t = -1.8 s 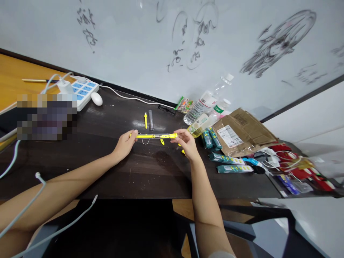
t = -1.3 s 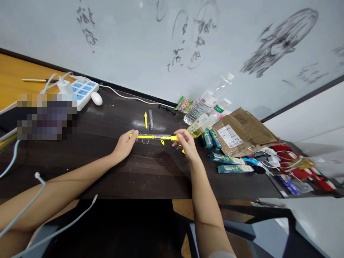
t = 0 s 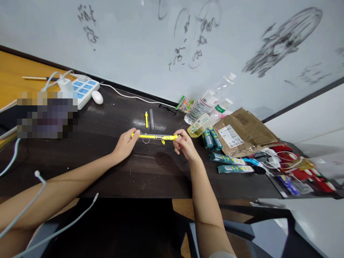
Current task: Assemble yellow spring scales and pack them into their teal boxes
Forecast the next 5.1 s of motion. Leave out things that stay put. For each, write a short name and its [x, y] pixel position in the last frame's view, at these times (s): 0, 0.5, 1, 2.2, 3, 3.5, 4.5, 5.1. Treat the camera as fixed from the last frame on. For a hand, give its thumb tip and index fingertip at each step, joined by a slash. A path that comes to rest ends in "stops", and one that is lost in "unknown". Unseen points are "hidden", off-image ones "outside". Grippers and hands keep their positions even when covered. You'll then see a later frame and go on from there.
right hand: [175, 137]/[176, 136] [173, 137]/[174, 138] [172, 138]/[173, 135] [172, 139]/[172, 134] [186, 140]/[187, 139] [179, 137]/[180, 133] [174, 137]/[174, 134] [173, 138]/[173, 135]

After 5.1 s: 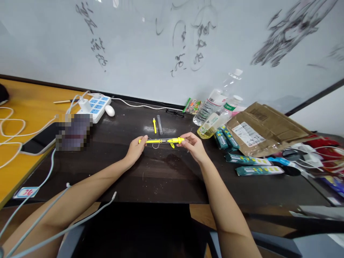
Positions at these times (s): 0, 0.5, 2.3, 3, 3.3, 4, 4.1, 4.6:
left hand: [147, 136]/[144, 145] [147, 136]/[145, 145] [149, 137]/[147, 146] [152, 141]/[151, 149] stops

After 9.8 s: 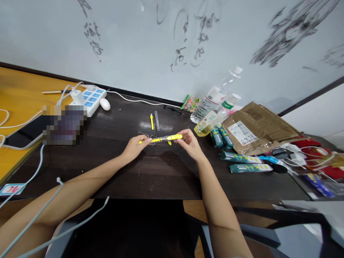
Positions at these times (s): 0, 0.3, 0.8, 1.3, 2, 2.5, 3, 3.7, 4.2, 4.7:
yellow spring scale with clear tube: [160, 139] [159, 139] [159, 139] [160, 139] [157, 156] [150, 140] [149, 141] [143, 141] [144, 142] [142, 145]
small yellow round nut: [181, 136] [181, 137] [180, 137] [181, 136] [169, 138] [153, 120] [153, 121] [152, 122] [154, 123] [153, 126]
left hand: [151, 139]/[149, 146] [151, 139]/[148, 145] [150, 139]/[148, 146] [152, 140]/[148, 146] [160, 157]/[162, 151] [152, 140]/[151, 133] [152, 140]/[150, 134] [147, 136]/[147, 135] [147, 136]/[148, 135] [147, 138]/[146, 139]
right hand: [178, 140]/[180, 136] [177, 141]/[178, 136] [177, 140]/[179, 136] [178, 140]/[175, 135] [167, 143]/[163, 137] [187, 132]/[188, 128] [192, 133]/[190, 132] [170, 142]/[168, 141] [149, 141]/[152, 140] [161, 147]/[160, 145]

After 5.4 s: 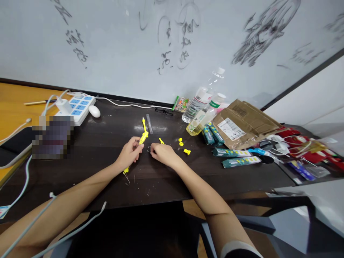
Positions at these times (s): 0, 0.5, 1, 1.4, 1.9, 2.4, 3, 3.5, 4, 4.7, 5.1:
yellow spring scale with clear tube: [135, 153] [137, 154] [137, 157] [137, 159] [136, 161] [135, 161] [135, 160] [134, 162] stops
small yellow round nut: [146, 134] [149, 135] [148, 139] [148, 140] [148, 143] [147, 142] [147, 141] [148, 143] [148, 145] [145, 142] [145, 142]
left hand: [144, 145]/[143, 141] [145, 145]/[145, 145] [147, 148]/[147, 145] [148, 145]/[147, 148] [149, 148]/[148, 149] [146, 146]/[150, 150] [146, 146]/[149, 148] [146, 149]/[146, 151] [148, 151]/[146, 152] [145, 141]/[146, 149] [144, 141]/[141, 155]
right hand: [152, 152]/[152, 152] [149, 153]/[149, 153] [151, 146]/[151, 145] [150, 146]/[150, 146] [150, 147]/[148, 145] [150, 147]/[151, 146] [150, 147]/[150, 148] [150, 148]/[150, 148] [149, 149]/[150, 152] stops

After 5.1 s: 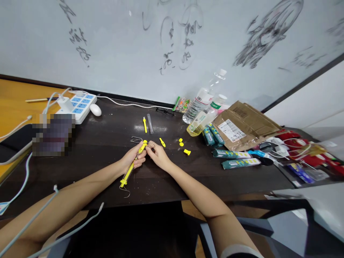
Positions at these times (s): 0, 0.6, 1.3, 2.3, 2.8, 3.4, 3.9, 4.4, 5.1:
yellow spring scale with clear tube: [134, 163] [135, 163] [135, 162] [136, 163] [136, 163] [135, 161] [137, 161] [149, 149] [149, 148]
metal wire hanging loop: hidden [152, 146] hidden [150, 139] [149, 139] [150, 140] [154, 140] [164, 131] [165, 130]
small yellow round nut: [145, 142] [145, 141] [146, 141] [148, 143] [147, 142] [148, 140] [150, 141] [164, 133] [165, 133]
left hand: [145, 141]/[142, 154] [144, 141]/[142, 154] [143, 141]/[140, 156] [146, 144]/[144, 154] [146, 143]/[147, 152] [144, 143]/[146, 151] [147, 145]/[144, 155] [153, 154]/[151, 151] [152, 150]/[149, 151]
right hand: [147, 148]/[151, 152] [145, 146]/[150, 150] [146, 146]/[149, 150] [150, 144]/[150, 149] [149, 143]/[150, 149] [150, 142]/[150, 149] [152, 142]/[155, 143] [162, 134]/[159, 133] [164, 137]/[160, 134]

